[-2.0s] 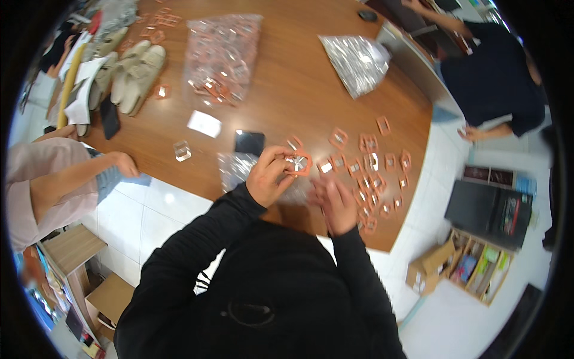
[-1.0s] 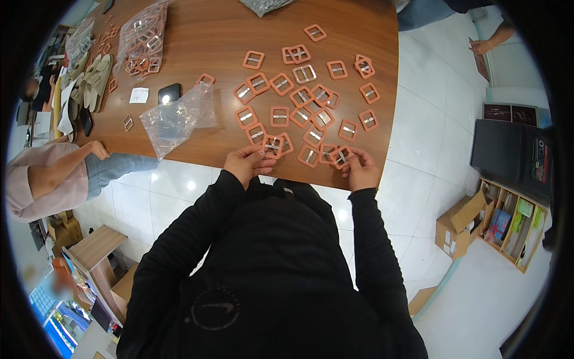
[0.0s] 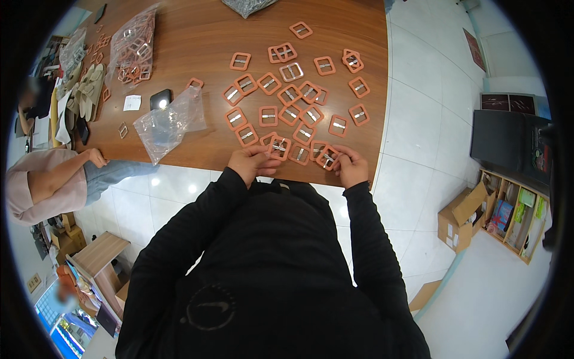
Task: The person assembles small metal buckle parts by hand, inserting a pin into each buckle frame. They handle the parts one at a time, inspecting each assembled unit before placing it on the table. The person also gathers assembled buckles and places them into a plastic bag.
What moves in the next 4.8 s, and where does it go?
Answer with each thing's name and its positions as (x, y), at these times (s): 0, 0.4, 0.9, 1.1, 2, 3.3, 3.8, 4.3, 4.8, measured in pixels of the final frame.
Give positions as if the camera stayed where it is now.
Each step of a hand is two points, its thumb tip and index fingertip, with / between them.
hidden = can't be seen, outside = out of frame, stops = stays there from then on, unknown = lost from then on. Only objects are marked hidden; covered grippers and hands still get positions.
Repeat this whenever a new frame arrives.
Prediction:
clear plastic bag: (169, 124) (169, 124) (169, 124) (169, 124) (169, 124) (156, 147) (159, 151) (164, 141) (171, 135)
orange buckle with metal pin: (279, 147) (278, 148) (279, 150) (267, 151) (136, 70) hidden hidden hidden hidden
orange buckle with metal pin: (328, 157) (348, 143) (286, 151) (270, 150) (137, 69) hidden hidden hidden hidden
left hand: (267, 152)/(271, 150) (266, 152)/(271, 151) (267, 154)/(273, 151) (256, 152)/(265, 151) (137, 66)/(144, 66) (149, 164)/(134, 131) (152, 168)/(136, 135) (156, 157)/(141, 120) (160, 151)/(149, 112)
right hand: (341, 153)/(334, 148) (362, 142)/(355, 134) (294, 142)/(288, 138) (276, 141)/(274, 135) (223, 143)/(224, 140) (207, 105)/(212, 100) (187, 84)/(191, 74) (239, 122)/(240, 106) (251, 143)/(253, 131)

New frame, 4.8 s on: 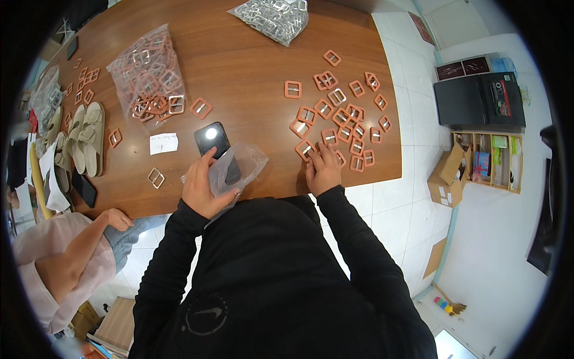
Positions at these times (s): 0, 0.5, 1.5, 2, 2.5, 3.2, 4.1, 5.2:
clear plastic bag: (235, 171) (221, 186) (209, 188) (227, 166) (225, 170) (228, 175) (294, 193) (271, 200)
orange square buckle: (201, 108) (201, 108) (288, 114) hidden hidden hidden hidden hidden
orange square buckle: (299, 127) (299, 127) (299, 127) (299, 127) (292, 125) (281, 132) stops
orange square buckle: (307, 115) (307, 115) (307, 115) (307, 115) (304, 118) (295, 122) stops
silver-faced square buckle: (337, 96) (337, 96) (337, 96) (337, 96) (337, 96) (327, 111) hidden hidden
left hand: (233, 191)/(214, 149) (222, 206)/(193, 171) (210, 208)/(179, 179) (226, 184)/(203, 147) (226, 188)/(201, 151) (228, 190)/(207, 152) (305, 206)/(276, 181) (280, 216)/(250, 193)
right hand: (312, 164)/(312, 152) (222, 111)/(231, 107) (287, 113)/(291, 107) (311, 138)/(319, 130) (304, 125)/(309, 126) (320, 118)/(326, 112) (321, 117)/(322, 112) (344, 138)/(345, 135)

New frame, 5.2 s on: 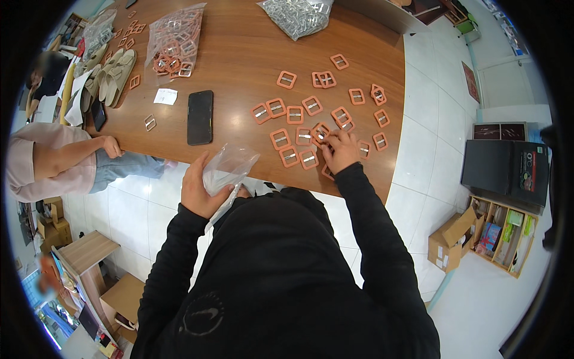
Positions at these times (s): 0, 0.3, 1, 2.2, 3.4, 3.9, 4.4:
clear plastic bag: (228, 171) (228, 170) (224, 169) (220, 170) (237, 162) (221, 163) (223, 165)
small stack of orange buckles: (321, 133) (315, 124) (318, 125) (307, 115) (327, 132) (349, 120) (314, 117)
left hand: (227, 187)/(206, 153) (229, 186)/(207, 151) (224, 185)/(202, 151) (221, 186)/(196, 155) (241, 180)/(218, 153) (223, 179)/(198, 149) (225, 183)/(199, 151)
right hand: (329, 142)/(331, 139) (324, 139)/(330, 129) (324, 137)/(326, 125) (310, 127)/(310, 105) (327, 141)/(334, 132) (349, 116)/(350, 115) (317, 115)/(333, 116)

